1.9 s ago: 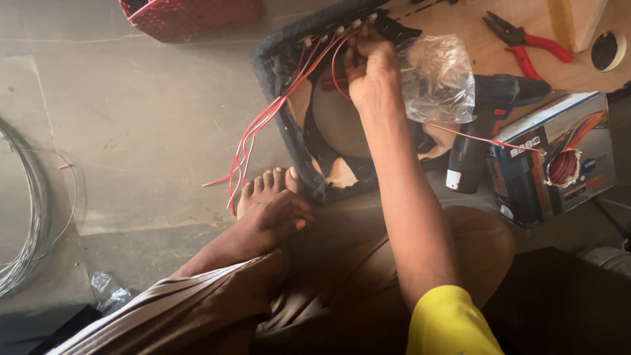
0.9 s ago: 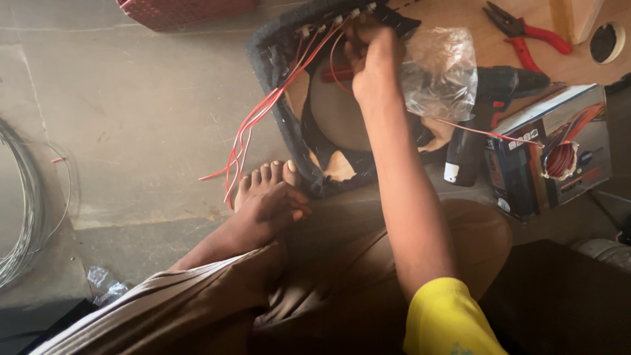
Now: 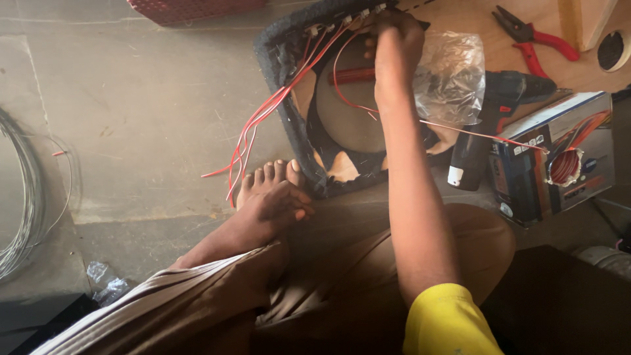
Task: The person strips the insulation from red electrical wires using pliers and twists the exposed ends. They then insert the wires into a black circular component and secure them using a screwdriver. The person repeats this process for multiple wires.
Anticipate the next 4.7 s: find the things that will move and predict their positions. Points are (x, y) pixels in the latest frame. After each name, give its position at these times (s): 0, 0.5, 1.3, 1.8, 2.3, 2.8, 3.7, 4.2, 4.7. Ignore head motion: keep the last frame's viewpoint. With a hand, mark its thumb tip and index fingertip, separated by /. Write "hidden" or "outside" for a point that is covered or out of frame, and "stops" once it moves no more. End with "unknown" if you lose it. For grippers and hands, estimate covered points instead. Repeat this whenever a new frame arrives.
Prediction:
long red and white wire: (338, 91) (341, 90) (345, 88) (345, 87) (352, 93) (359, 97) (353, 103) (343, 86) (345, 84)
right hand: (384, 22)/(378, 13) (361, 42)/(354, 40) (369, 32)/(361, 31) (367, 30)/(362, 26) (363, 23)/(362, 19) (367, 23)/(364, 24) (373, 31)/(368, 25) (367, 30)/(367, 17) (366, 26)/(370, 14)

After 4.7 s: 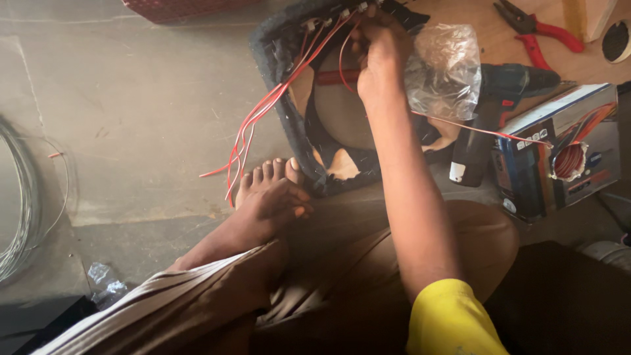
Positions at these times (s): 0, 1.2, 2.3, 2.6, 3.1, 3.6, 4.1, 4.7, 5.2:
red-handled screwdriver: (341, 76) (341, 76) (341, 76) (341, 76) (341, 76) (341, 76) (341, 76) (343, 76) (378, 66)
long red and white wire: (344, 81) (351, 93) (350, 95) (351, 97) (351, 97) (350, 97) (351, 97) stops
clear plastic bag: (446, 72) (446, 72) (446, 72) (446, 72) (446, 72) (446, 72) (446, 72) (446, 72) (496, 103)
right hand: (365, 21)/(369, 9) (365, 14)/(366, 13) (381, 19)/(386, 10) (385, 18)/(381, 11) (385, 16)/(388, 12) (382, 18)/(389, 12) (387, 12)/(393, 11) (365, 68)/(371, 59) (430, 56)/(440, 55)

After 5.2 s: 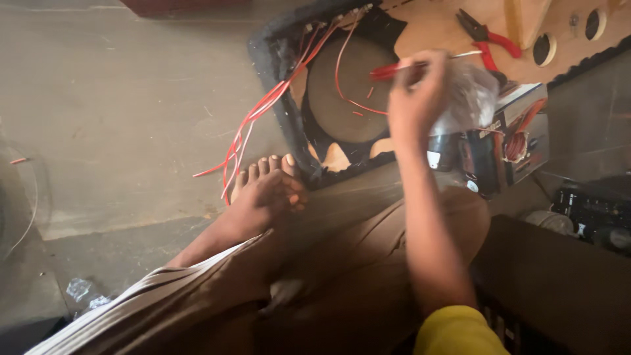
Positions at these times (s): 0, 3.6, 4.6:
red-handled screwdriver: (409, 67) (381, 50) (386, 55)
long red and white wire: (343, 97) (331, 94) (324, 88)
clear plastic bag: (465, 99) (487, 125) (487, 125)
left hand: (296, 196)/(295, 185) (354, 31)/(354, 26) (294, 7)/outside
right hand: (405, 58)/(414, 57) (357, 46)/(355, 67) (359, 53)/(356, 64)

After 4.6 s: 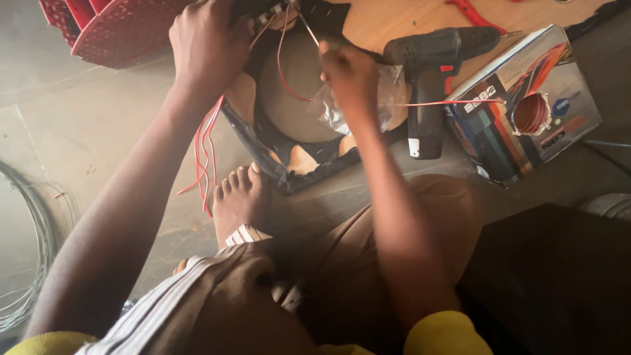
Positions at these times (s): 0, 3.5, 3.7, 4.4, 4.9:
red-handled screwdriver: (319, 45) (319, 44) (321, 44) (325, 58) (326, 55)
left hand: (245, 23)/(232, 8) (271, 14)/outside (274, 15)/outside (290, 4)/outside (285, 6)/outside
right hand: (323, 49)/(328, 60) (318, 49)/(324, 55) (320, 48)/(325, 66) (313, 60)/(327, 65) (315, 57)/(326, 57)

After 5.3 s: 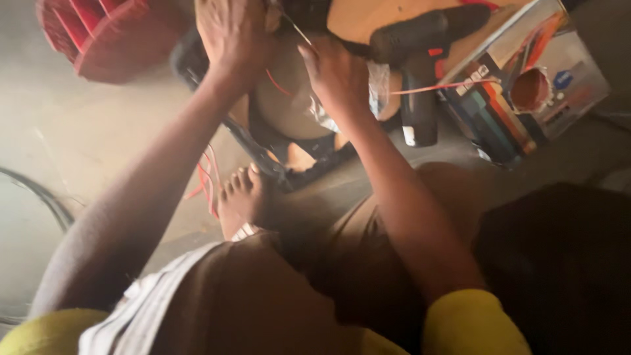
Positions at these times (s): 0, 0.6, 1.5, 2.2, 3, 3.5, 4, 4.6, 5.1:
red-handled pliers: (479, 3) (479, 3) (479, 3) outside (518, 10) (570, 26) (581, 14) (463, 68) (474, 59)
red-handled screwdriver: (309, 43) (306, 34) outside stops
long red and white wire: (283, 91) (283, 91) (287, 102) (304, 100) (341, 123) (331, 124) (464, 14) outside (455, 4)
clear plastic bag: (345, 104) (345, 104) (300, 73) (314, 85) stops
left hand: (270, 26)/(260, 5) (259, 32)/(229, 9) (273, 85)/(268, 86) (283, 84)/(294, 92) (361, 141)/(349, 129) (393, 124)/(392, 109) outside outside outside
right hand: (303, 47)/(315, 50) (299, 32)/(324, 46) (313, 72)/(329, 42) outside unknown

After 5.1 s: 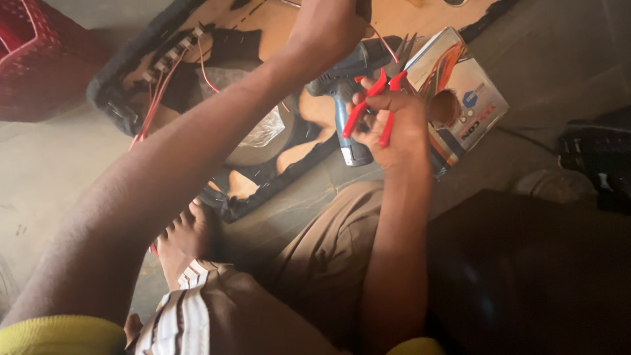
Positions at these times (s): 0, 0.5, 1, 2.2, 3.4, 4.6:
red-handled pliers: (385, 87) (379, 73) (375, 78) (372, 50) (377, 75) (400, 37)
long red and white wire: (379, 35) (344, 41) (314, 45) (236, 147) stops
printed cardboard wire box: (449, 101) (449, 101) (449, 101) (449, 101) (441, 103) (505, 100)
left hand: (369, 30)/(360, 23) outside outside/(327, 2) (224, 106)/(184, 66) (71, 270)/(78, 238) (140, 151)/(162, 127)
right hand: (373, 99)/(373, 82) (376, 63)/(367, 72) (382, 60)/(365, 70) (371, 36)/(362, 34) (362, 94)/(409, 57) (393, 62)/(408, 57)

